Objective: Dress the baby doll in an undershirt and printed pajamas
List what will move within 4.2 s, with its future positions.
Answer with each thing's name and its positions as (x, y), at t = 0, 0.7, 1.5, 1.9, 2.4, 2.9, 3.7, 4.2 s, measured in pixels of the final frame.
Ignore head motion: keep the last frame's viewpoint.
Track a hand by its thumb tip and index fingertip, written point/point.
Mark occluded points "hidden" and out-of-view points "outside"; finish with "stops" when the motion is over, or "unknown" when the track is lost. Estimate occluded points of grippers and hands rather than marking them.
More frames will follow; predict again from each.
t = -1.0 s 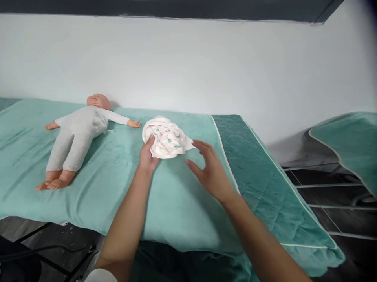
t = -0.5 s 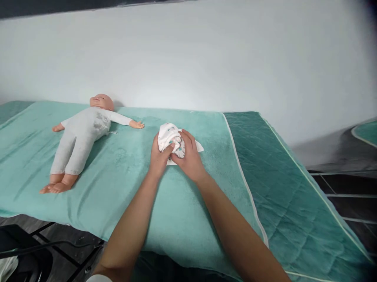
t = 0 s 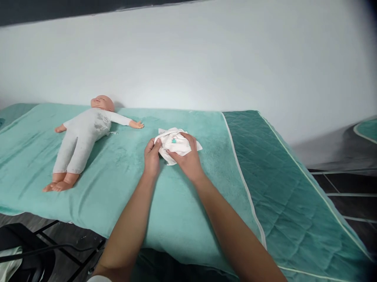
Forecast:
white printed baby shirt: (170, 150) (178, 153) (174, 147) (173, 148) (145, 175) (155, 183) (171, 163) (182, 170)
white printed baby pants: (176, 142) (212, 129) (257, 128) (250, 149) (260, 162) stops
left hand: (161, 139)/(163, 141) (177, 149)/(175, 140) (162, 137)/(163, 132) (161, 137)/(160, 134) (149, 138)/(147, 135) (88, 132)/(112, 124) (99, 136)/(119, 121) (103, 135)/(105, 132)
right hand: (169, 150)/(180, 134) (203, 134)/(197, 127) (260, 137)/(265, 124) (241, 161)/(254, 144) (148, 142)/(154, 144) (172, 136)/(181, 135) (232, 148)/(231, 141) (265, 139)/(254, 135)

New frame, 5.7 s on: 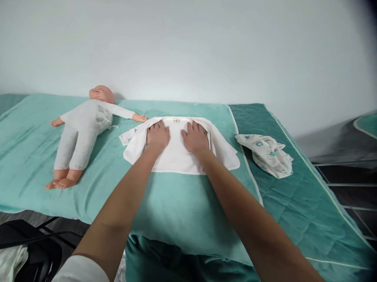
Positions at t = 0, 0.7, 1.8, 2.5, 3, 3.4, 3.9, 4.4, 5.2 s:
left hand: (167, 127)/(160, 121) (166, 149)/(160, 138) (118, 133)/(117, 129) (151, 150)/(153, 138) (163, 165)/(167, 158) (157, 157)/(159, 154) (128, 151)/(131, 143) (125, 144)/(130, 139) (159, 145)/(162, 144)
right hand: (184, 131)/(188, 124) (185, 155)/(190, 142) (155, 142)/(157, 132) (159, 131)/(160, 133) (161, 141)/(161, 137) (168, 130)/(171, 135) (143, 126)/(144, 127) (151, 135)/(150, 127) (209, 135)/(203, 135)

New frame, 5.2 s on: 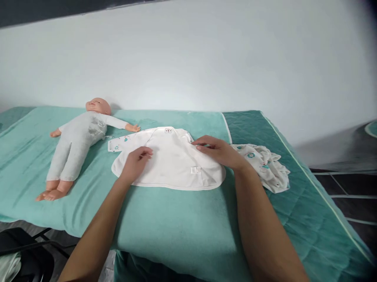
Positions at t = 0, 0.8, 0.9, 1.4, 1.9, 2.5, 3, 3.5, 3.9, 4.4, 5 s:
left hand: (148, 155)/(152, 154) (180, 142)/(178, 132) (180, 141)/(179, 132) (178, 137)/(178, 133) (181, 140)/(181, 136) (181, 141)/(181, 136) (180, 139)/(182, 133) (193, 153)/(193, 150) (217, 187)/(218, 185) (209, 171)/(205, 170) (197, 163)/(195, 167)
right hand: (197, 147)/(193, 145) (183, 162)/(182, 149) (185, 157)/(184, 151) (220, 132)/(221, 132) (231, 138)/(227, 131) (241, 132)/(243, 124) (213, 134)/(212, 137) (197, 143)/(198, 140) (207, 138)/(208, 133) (200, 143)/(194, 138) (207, 141)/(210, 146)

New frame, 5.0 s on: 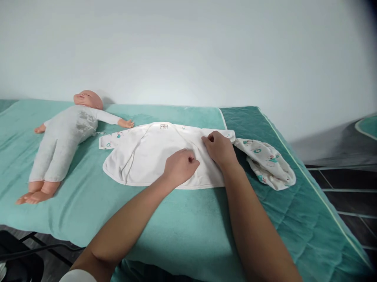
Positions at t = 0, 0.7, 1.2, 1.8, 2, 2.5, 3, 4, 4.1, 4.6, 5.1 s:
baby doll: (68, 126) (68, 126) (68, 126) (78, 131) (89, 126) (171, 143) (171, 148) (176, 155) (176, 156) (176, 155) (177, 142)
white printed baby shirt: (164, 154) (163, 159) (163, 159) (163, 159) (163, 159) (163, 159) (163, 159) (149, 162) stops
left hand: (193, 161)/(191, 165) (145, 173)/(143, 182) (53, 152)/(49, 141) (57, 132)/(70, 138) (68, 129)/(82, 134) (158, 147)/(160, 141) (147, 140)/(150, 144) (125, 137)/(126, 137) (122, 138)/(123, 136) (118, 133)/(119, 136) (129, 134)/(130, 137)
right hand: (203, 138)/(206, 142) (184, 151)/(186, 139) (115, 130)/(121, 122) (81, 105)/(97, 109) (90, 97)/(111, 101) (171, 107)/(182, 104) (144, 121)/(147, 115) (126, 139)/(137, 134) (126, 139)/(139, 135) (128, 138)/(143, 136) (132, 136)/(141, 135)

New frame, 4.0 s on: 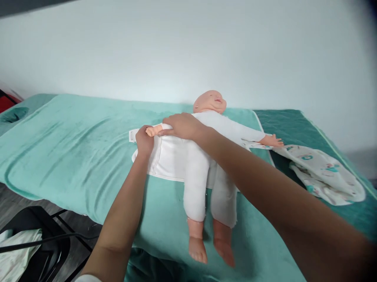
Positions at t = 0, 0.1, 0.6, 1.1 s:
baby doll: (210, 154) (209, 154) (209, 154) (209, 140)
left hand: (154, 132)/(156, 131) (152, 132)/(153, 130) (149, 126)/(149, 130) (161, 128)/(161, 131)

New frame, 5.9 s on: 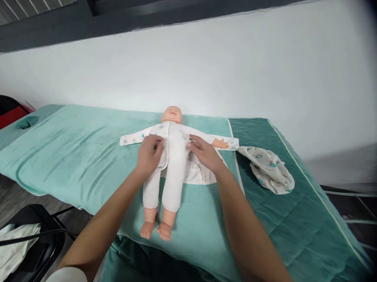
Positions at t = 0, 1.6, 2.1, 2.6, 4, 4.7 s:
baby doll: (171, 149) (164, 144) (166, 146) (167, 155) stops
white printed baby shirt: (180, 155) hidden (187, 150) (174, 144) (168, 148) (166, 149)
left hand: (161, 142)/(163, 142) (187, 139)/(194, 132) (195, 137)/(200, 130) (166, 123)/(169, 123) (145, 169)/(149, 170) (141, 173)/(143, 167)

